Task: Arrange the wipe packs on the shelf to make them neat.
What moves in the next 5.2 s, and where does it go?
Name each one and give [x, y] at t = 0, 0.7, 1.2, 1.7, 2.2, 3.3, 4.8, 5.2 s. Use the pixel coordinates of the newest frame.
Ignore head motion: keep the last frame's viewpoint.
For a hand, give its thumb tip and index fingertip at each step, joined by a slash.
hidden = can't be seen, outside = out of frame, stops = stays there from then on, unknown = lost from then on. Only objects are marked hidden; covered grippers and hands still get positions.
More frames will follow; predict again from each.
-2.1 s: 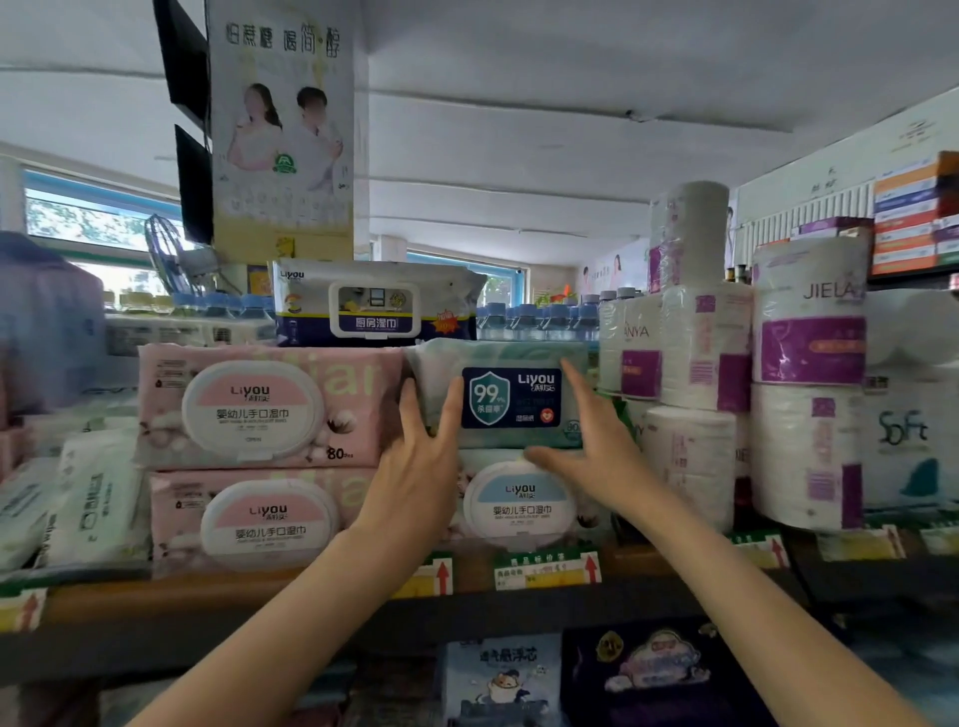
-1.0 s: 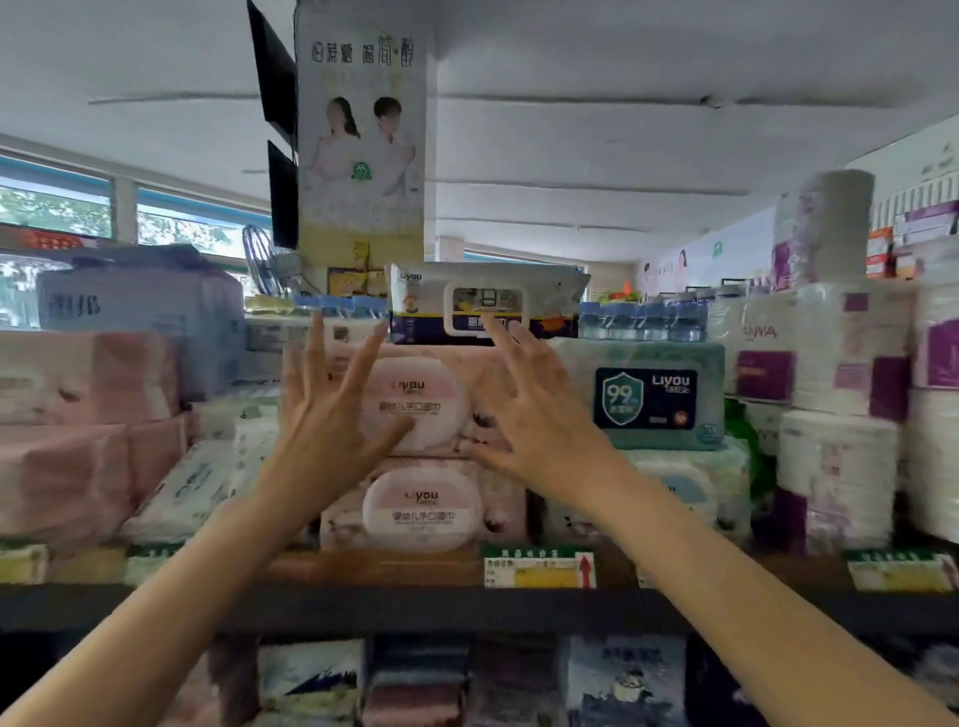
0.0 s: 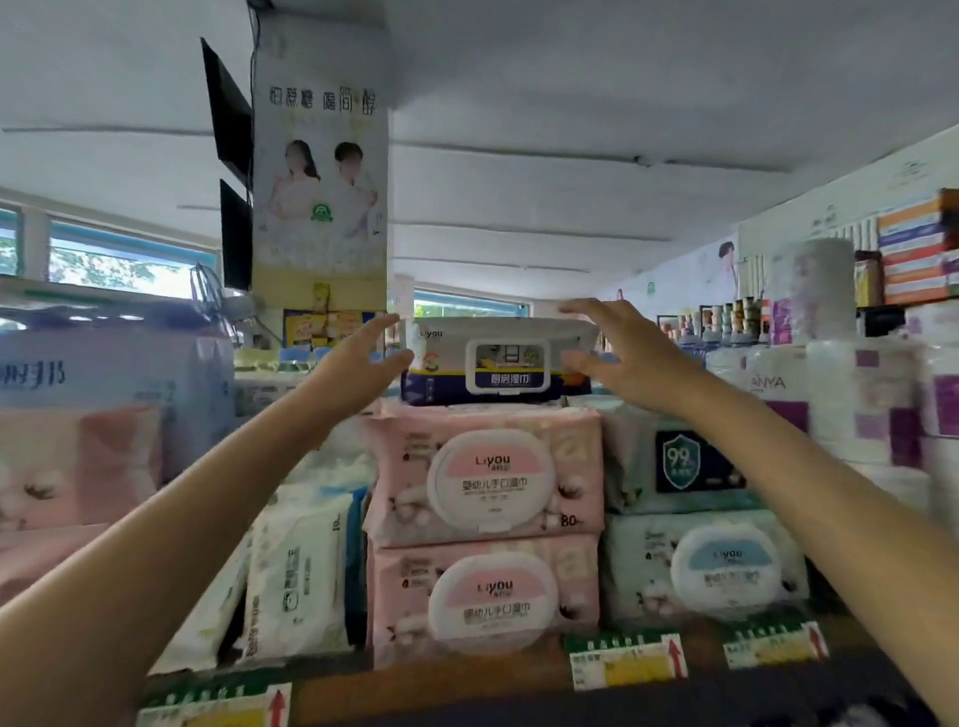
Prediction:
white and navy kitchen wipes pack: [498, 360] [490, 364] [492, 366] [495, 363] [497, 363] [519, 357] [503, 360] [503, 360]
small white baby wipes pack: [207, 612] [207, 612] [207, 612] [207, 612] [207, 612] [207, 612] [188, 587] [191, 598]
left hand: [414, 350]/[402, 312] [441, 361]/[430, 344] [447, 370]/[415, 325] [436, 366]/[407, 320] [432, 386]/[406, 316] [355, 406]/[349, 346] [204, 608]/[257, 510] [183, 619]/[247, 540]
right hand: [560, 355]/[552, 304] [549, 351]/[556, 322] [565, 339]/[571, 309] [564, 345]/[574, 309] [568, 348]/[578, 306] [471, 340]/[459, 316] [305, 528]/[280, 485] [293, 528]/[254, 486]

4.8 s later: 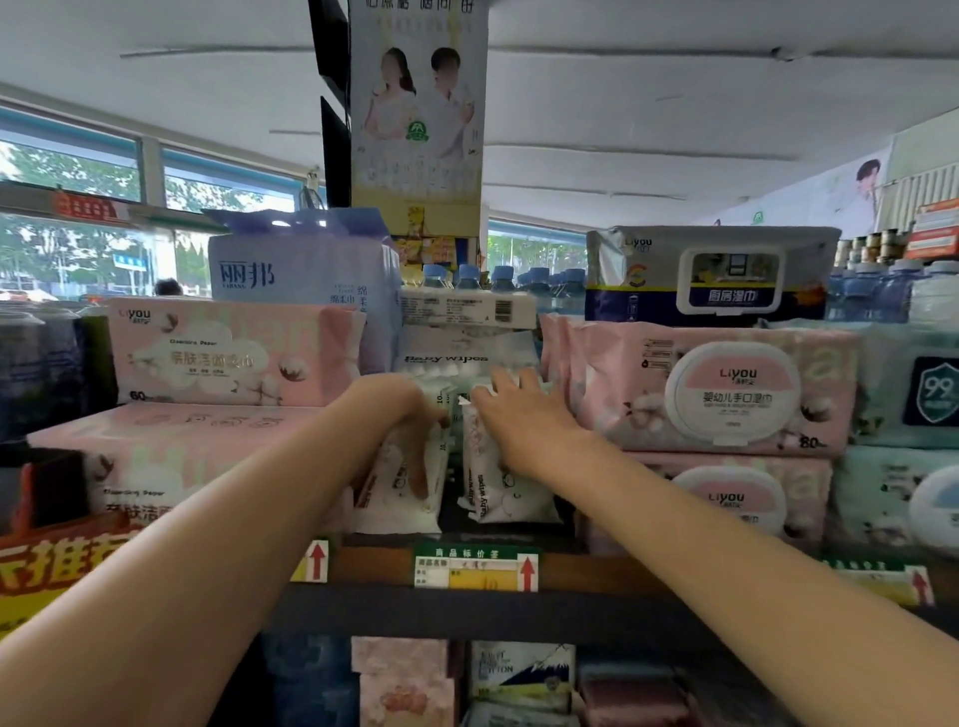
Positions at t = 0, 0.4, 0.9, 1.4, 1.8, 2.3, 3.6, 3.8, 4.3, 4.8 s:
small white baby wipes pack: [402, 472] [405, 482] [407, 437] [419, 449] [421, 447] [420, 443] [411, 449] [410, 450] [412, 449] [413, 442]
small white baby wipes pack: [505, 465] [505, 468] [479, 449] [490, 458] [489, 456] [509, 455] [498, 454] stops
left hand: [427, 490]/[445, 413] [413, 497]/[439, 439] [409, 411]/[418, 392] [411, 425]/[419, 383] [422, 435]/[445, 390] [423, 448]/[439, 371] [469, 452]/[483, 371] [468, 453]/[479, 373] [437, 466]/[455, 362] [396, 445]/[430, 351]
right hand: [511, 431]/[478, 390] [504, 429]/[462, 388] [450, 417]/[442, 396] [438, 438]/[439, 370] [501, 425]/[461, 384] [516, 427]/[489, 385] [480, 463]/[504, 378] [485, 465]/[506, 407] [475, 458]/[461, 367] [480, 463]/[460, 365]

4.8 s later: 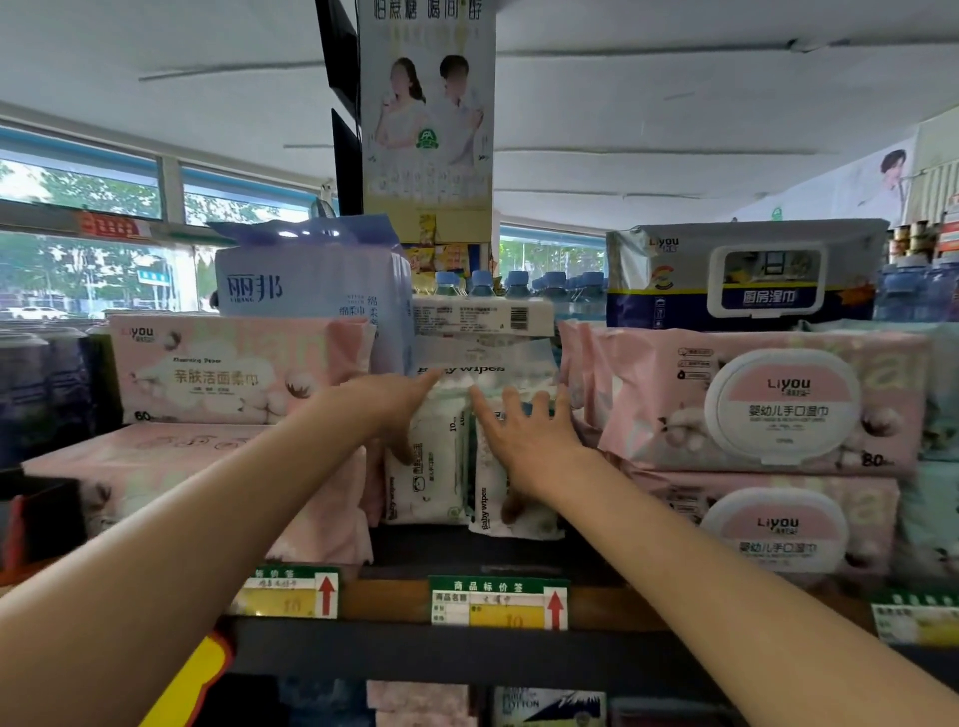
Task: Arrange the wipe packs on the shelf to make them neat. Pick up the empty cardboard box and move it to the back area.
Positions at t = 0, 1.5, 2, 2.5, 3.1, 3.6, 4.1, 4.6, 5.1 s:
left hand: [410, 463]/[444, 363] [481, 389]/[500, 390] [498, 391]/[500, 387] [486, 385]/[485, 386] [493, 392]/[491, 394] [486, 392]/[478, 391] [498, 418]/[514, 431] unknown
right hand: [499, 482]/[475, 376] [520, 459]/[519, 385] [523, 451]/[496, 398] [507, 465]/[495, 402] [511, 498]/[493, 396] [507, 471]/[493, 376] [538, 484]/[513, 450] unknown

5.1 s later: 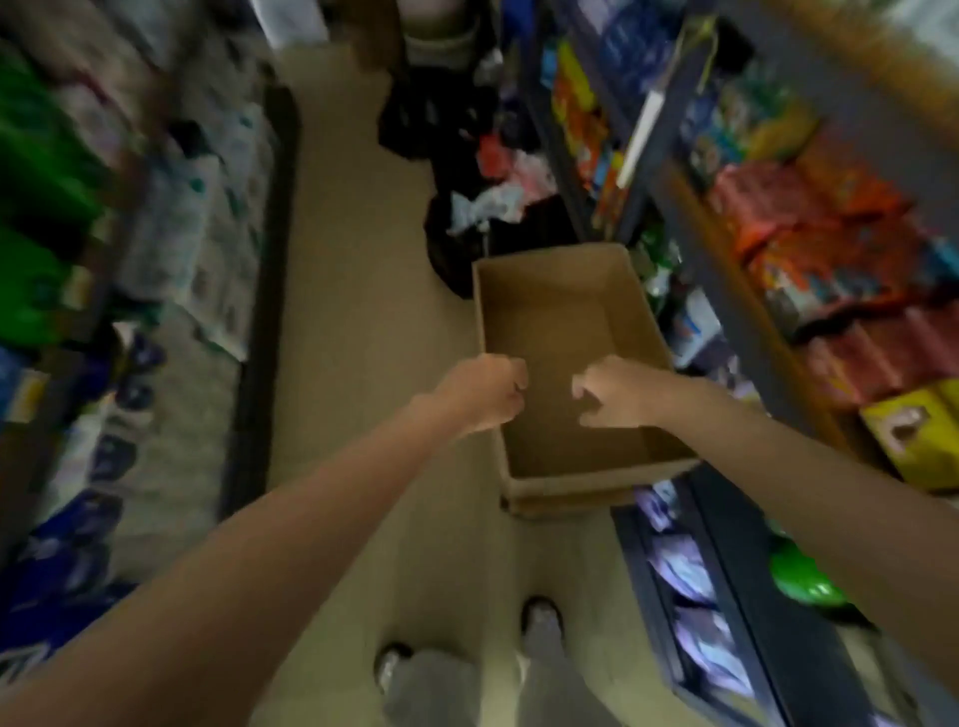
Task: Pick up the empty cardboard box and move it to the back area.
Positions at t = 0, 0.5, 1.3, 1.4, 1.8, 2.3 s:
empty brown cardboard box: [577, 375] [583, 367] [296, 57] [253, 5] outside outside
left hand: [511, 391]/[518, 384] [535, 483]/[530, 455] [264, 9]/outside outside outside outside
right hand: [580, 418]/[585, 402] [595, 477]/[585, 479] [280, 13]/outside outside outside outside

